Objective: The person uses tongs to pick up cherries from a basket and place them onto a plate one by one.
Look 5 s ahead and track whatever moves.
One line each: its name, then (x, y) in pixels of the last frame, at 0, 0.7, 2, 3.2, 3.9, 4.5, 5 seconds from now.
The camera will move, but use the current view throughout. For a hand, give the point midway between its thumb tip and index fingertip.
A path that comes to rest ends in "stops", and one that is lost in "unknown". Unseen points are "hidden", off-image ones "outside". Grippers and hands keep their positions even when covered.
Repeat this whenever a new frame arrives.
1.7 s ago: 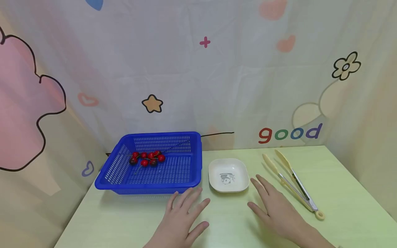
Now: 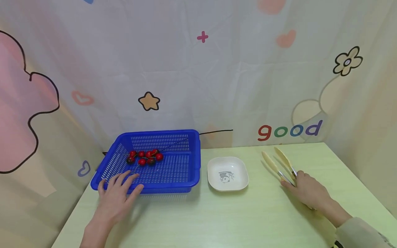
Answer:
cream-tipped metal tongs: (289, 176) (285, 172) (266, 156) (208, 142) (181, 145) (171, 151) (170, 153)
right hand: (285, 179) (283, 172) (264, 158) (214, 145) (189, 148) (178, 155) (179, 161)

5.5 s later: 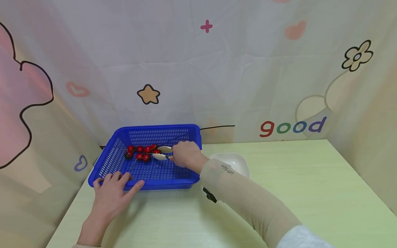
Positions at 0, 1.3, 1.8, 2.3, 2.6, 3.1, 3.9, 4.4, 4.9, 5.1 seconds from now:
cream-tipped metal tongs: (171, 154) (188, 151) (206, 150) (227, 151) (235, 156) (246, 166) (246, 161) (233, 148) (217, 141) (208, 141)
red cherry: (157, 152) (164, 148) (178, 144) (201, 142) (209, 147) (223, 159) (223, 165) stops
right hand: (179, 158) (193, 151) (210, 152) (232, 152) (240, 157) (249, 167) (247, 161) (238, 151) (221, 145) (214, 144)

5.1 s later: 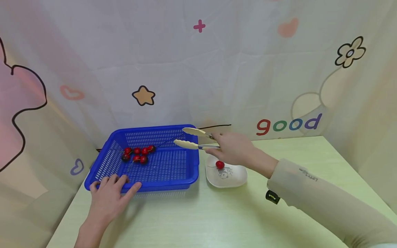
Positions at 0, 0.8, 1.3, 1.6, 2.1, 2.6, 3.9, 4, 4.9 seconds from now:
cream-tipped metal tongs: (205, 141) (179, 142) (168, 146) (162, 151) (161, 157) (162, 159) (175, 149) (178, 149) (204, 150)
dark red cherry: (143, 160) (143, 160) (143, 160) (143, 160) (143, 160) (145, 158) (154, 147) (156, 146) (177, 144)
right hand: (211, 144) (187, 142) (176, 148) (171, 153) (169, 159) (173, 162) (181, 149) (183, 149) (210, 151)

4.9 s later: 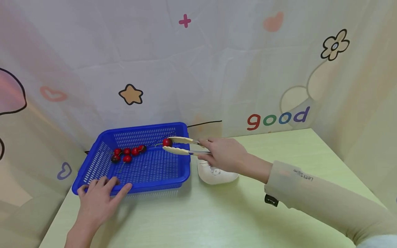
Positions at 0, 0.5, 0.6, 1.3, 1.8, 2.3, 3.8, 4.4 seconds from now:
cream-tipped metal tongs: (194, 147) (217, 148) (221, 149) (241, 156) (241, 158) (237, 153) (187, 142) (172, 144)
dark red cherry: (167, 143) (191, 141) (195, 142) (218, 150) (223, 156) (225, 162) stops
right hand: (200, 148) (222, 150) (226, 151) (245, 159) (245, 162) (242, 156) (194, 143) (178, 142)

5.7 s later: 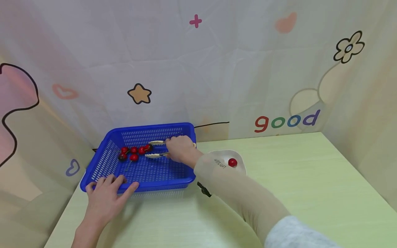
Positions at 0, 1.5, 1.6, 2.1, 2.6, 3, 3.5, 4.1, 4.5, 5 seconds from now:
cream-tipped metal tongs: (164, 149) (173, 145) (175, 145) (184, 146) (208, 145) (226, 148) (244, 157) (249, 161) (243, 152) (220, 144)
dark red cherry: (148, 148) (153, 145) (154, 145) (160, 145) (181, 140) (199, 142) (218, 150) (226, 159) stops
right hand: (172, 149) (180, 146) (181, 146) (191, 146) (214, 147) (231, 150) (248, 159) (252, 163) (246, 155) (225, 147)

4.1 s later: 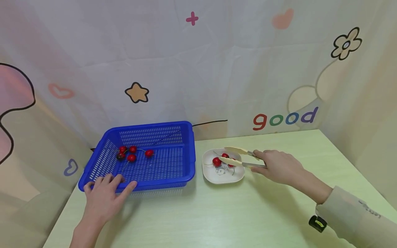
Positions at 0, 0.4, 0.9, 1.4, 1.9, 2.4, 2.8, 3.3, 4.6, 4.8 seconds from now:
cream-tipped metal tongs: (247, 159) (241, 150) (218, 142) (192, 137) (173, 144) (164, 149) (163, 152) (164, 150) (183, 143) (186, 143)
red cherry: (149, 154) (149, 154) (149, 154) (149, 154) (149, 154) (149, 154) (149, 154) (148, 151) (158, 143) (160, 142)
right hand: (251, 161) (244, 153) (223, 146) (197, 139) (180, 143) (174, 152) (173, 154) (173, 154) (189, 143) (193, 144)

